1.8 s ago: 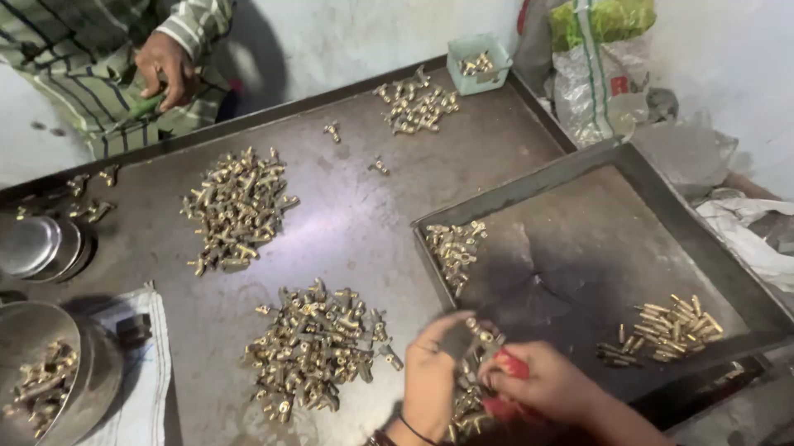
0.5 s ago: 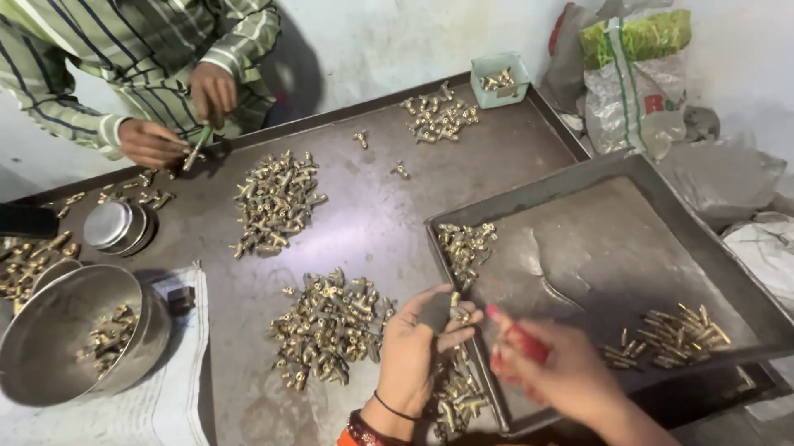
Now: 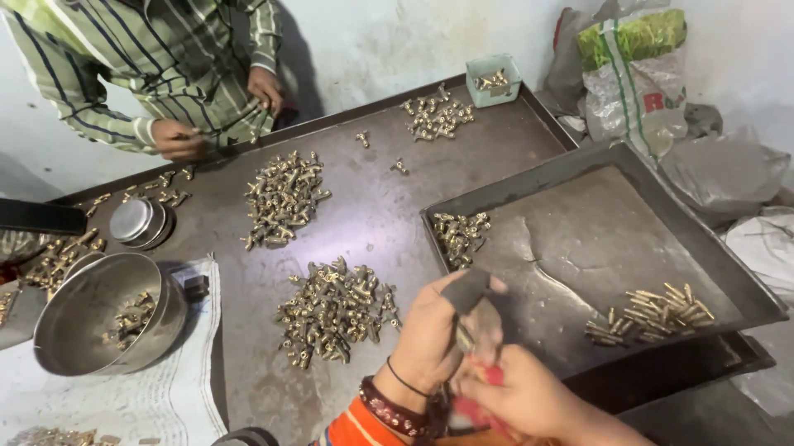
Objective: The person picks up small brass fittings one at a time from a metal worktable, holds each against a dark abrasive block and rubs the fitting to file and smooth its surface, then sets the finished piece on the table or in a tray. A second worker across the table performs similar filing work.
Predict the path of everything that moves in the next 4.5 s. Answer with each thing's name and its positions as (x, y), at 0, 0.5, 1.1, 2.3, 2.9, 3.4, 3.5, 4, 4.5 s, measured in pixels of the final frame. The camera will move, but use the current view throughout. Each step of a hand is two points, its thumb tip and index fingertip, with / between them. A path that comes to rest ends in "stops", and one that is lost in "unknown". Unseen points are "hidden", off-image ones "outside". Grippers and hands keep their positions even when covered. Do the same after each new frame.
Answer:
red-handled pliers: (481, 382) (507, 392) (481, 223) hidden (495, 351) (485, 240) (469, 239) (495, 286) (457, 359)
small brass fitting: (466, 337) (474, 356) hidden hidden hidden hidden hidden hidden hidden
small brass fitting: hidden hidden hidden (463, 376) (488, 327) hidden hidden hidden hidden
small brass fitting: hidden hidden hidden hidden hidden hidden hidden (446, 287) (426, 341)
left hand: (472, 280)/(499, 292) (489, 301)/(518, 297) (465, 362)/(466, 346) (465, 322)/(494, 346) (470, 323)/(473, 301) (455, 335)/(453, 330) (443, 330)/(449, 331) (427, 287)/(437, 278) (415, 286)/(448, 287)
right hand: (460, 380)/(464, 375) (480, 400)/(467, 391) (476, 229)/(480, 214) (457, 387)/(460, 391) (489, 351)/(488, 351) (478, 252)/(481, 244) (465, 248)/(471, 237) (463, 299)/(461, 286) (463, 359)/(464, 348)

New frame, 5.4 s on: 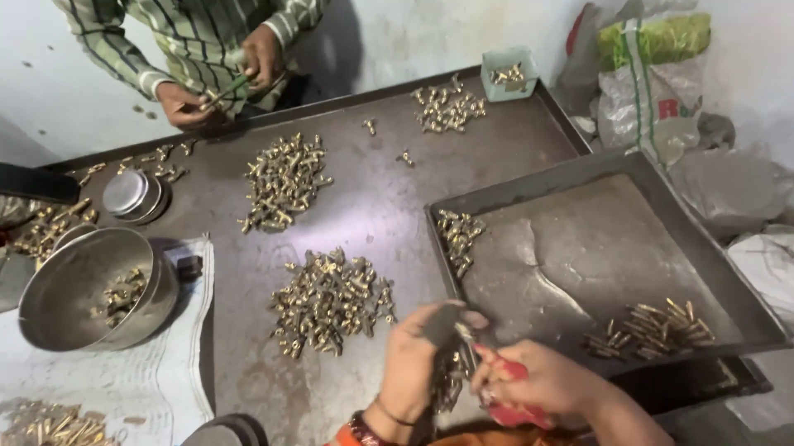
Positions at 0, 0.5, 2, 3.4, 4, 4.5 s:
red-handled pliers: (504, 378) (462, 253) (479, 401) (516, 325) (460, 398) (506, 421)
small brass fitting: hidden hidden hidden (476, 299) (455, 347) (482, 381)
left hand: (450, 316)/(463, 306) (435, 332)/(444, 324) (460, 310)/(495, 325) (451, 323)/(464, 292) (450, 299)/(490, 320) (494, 327)/(520, 333)
right hand: (491, 383)/(484, 385) (455, 262)/(465, 274) (453, 422)/(449, 423) (501, 323)/(502, 311) (455, 380)/(465, 382) (488, 440)/(475, 445)

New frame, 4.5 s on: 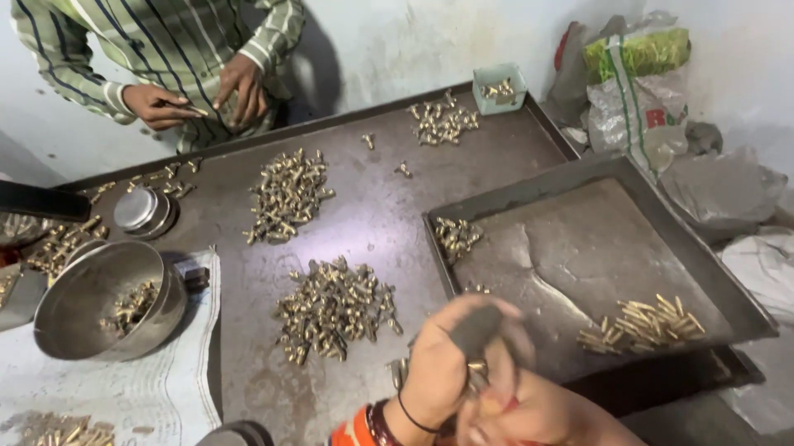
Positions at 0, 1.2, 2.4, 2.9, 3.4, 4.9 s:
red-handled pliers: (502, 409) (491, 346) (482, 366) (470, 250) (444, 251) (571, 320)
left hand: (486, 315)/(511, 320) (423, 312)/(435, 285) (456, 295)/(472, 281) (463, 344)/(468, 332) (413, 317)/(425, 312) (477, 276)/(478, 265)
right hand: (486, 428)/(473, 434) (474, 350)/(486, 358) (475, 362)/(487, 367) (470, 254)/(460, 236) (453, 260)/(448, 251) (569, 324)/(579, 312)

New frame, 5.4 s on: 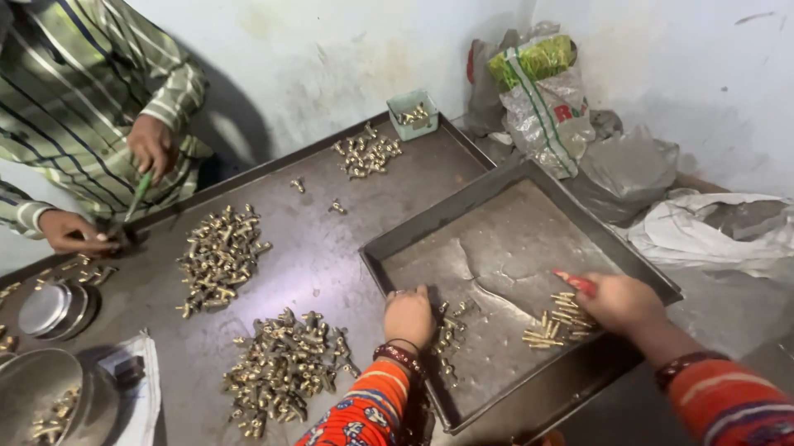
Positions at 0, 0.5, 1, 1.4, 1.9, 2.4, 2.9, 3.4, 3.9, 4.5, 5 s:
red-handled pliers: (579, 285) (582, 285) (582, 286) (583, 287) (584, 286) (583, 285) (583, 286) (583, 287) (508, 327) (472, 382) (523, 437)
small brass fitting: hidden hidden hidden hidden hidden hidden hidden hidden (454, 300) (447, 357) hidden
left hand: (425, 310)/(424, 297) (426, 311)/(421, 296) (426, 312)/(420, 298) (426, 313)/(421, 297) (431, 312)/(421, 289) (429, 312)/(420, 289) (427, 312)/(420, 284) (428, 312)/(422, 286) (447, 319)/(447, 291) (434, 320)/(453, 312) (473, 339)/(492, 326)
right hand: (580, 295)/(583, 281) (582, 298)/(590, 287) (584, 298)/(591, 288) (584, 302)/(591, 288) (587, 298)/(593, 288) (585, 297)/(594, 285) (584, 295)/(593, 288) (583, 297)/(592, 287) (505, 333)/(499, 329) (466, 384)/(470, 373) outside

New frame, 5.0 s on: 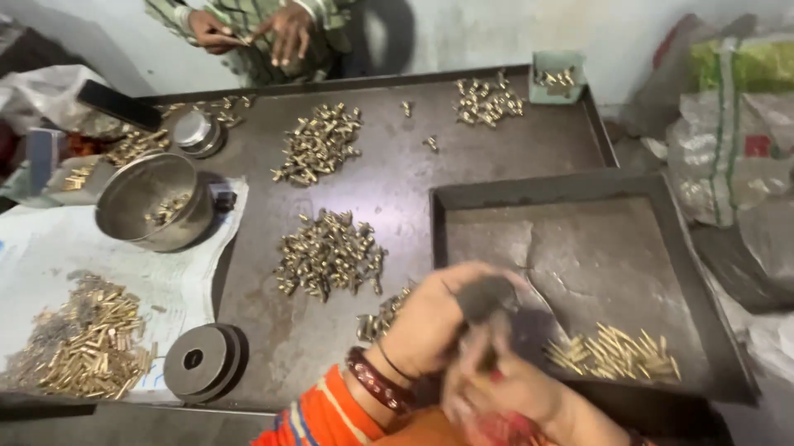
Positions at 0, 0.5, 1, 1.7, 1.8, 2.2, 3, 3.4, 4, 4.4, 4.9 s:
red-handled pliers: (494, 394) (533, 316) (522, 296) (500, 332) (502, 335) (490, 378) (496, 288) (476, 272) (511, 273) (500, 325) (479, 332)
small brass fitting: hidden hidden hidden hidden hidden hidden hidden hidden hidden (443, 287) (458, 298)
left hand: (487, 285)/(512, 284) (430, 311)/(446, 282) (430, 301)/(443, 283) (430, 280)/(443, 272) (438, 288)/(452, 282) (469, 258)/(497, 255) (408, 274)/(421, 265) (398, 288)/(409, 275) (440, 297)/(453, 287) (431, 284)/(443, 268) (443, 286)/(453, 263)
right hand: (458, 397)/(452, 385) (521, 319)/(510, 311) (522, 306)/(520, 284) (490, 332)/(483, 323) (486, 334)/(482, 325) (462, 376)/(460, 377) (478, 290)/(472, 289) (474, 276)/(490, 272) (502, 277)/(503, 272) (489, 313)/(481, 308) (461, 330)/(459, 321)

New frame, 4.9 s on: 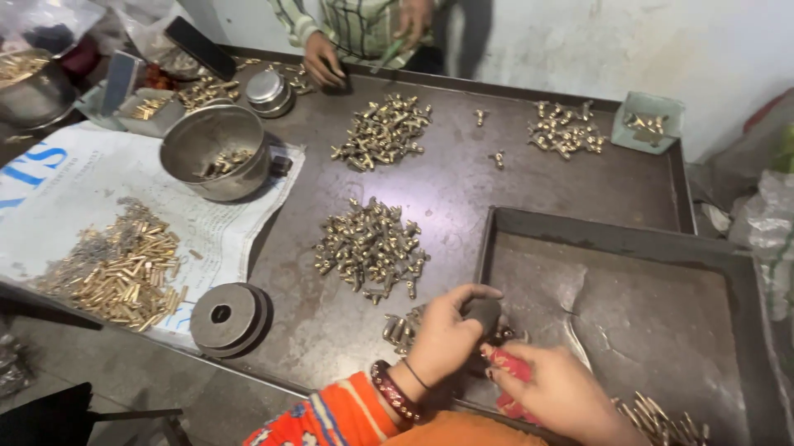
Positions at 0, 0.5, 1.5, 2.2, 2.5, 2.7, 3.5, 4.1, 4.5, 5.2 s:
red-handled pliers: (509, 375) (540, 409) (520, 344) (513, 377) (511, 379) (530, 423) (522, 383) (543, 367) (548, 334) (517, 350)
small brass fitting: (499, 338) (527, 368) hidden hidden hidden hidden hidden hidden hidden hidden
small brass fitting: hidden hidden hidden (484, 324) (506, 358) (502, 352) (489, 334) hidden hidden hidden
left hand: (483, 319)/(499, 298) (547, 293)/(579, 283) (451, 332)/(462, 318) (462, 311)/(479, 298) (494, 323)/(512, 321) (551, 313)/(583, 333) (480, 316)/(496, 306) (367, 307)/(369, 291) (397, 343)/(394, 329) (468, 330)/(489, 309)
right hand: (490, 369)/(489, 357) (505, 389)/(500, 400) (520, 347)/(522, 335) (499, 370)/(496, 359) (498, 376)/(504, 367) (506, 415)/(495, 401) (509, 377)/(497, 369) (529, 359)/(522, 351) (538, 332)/(539, 320) (502, 344)/(503, 332)

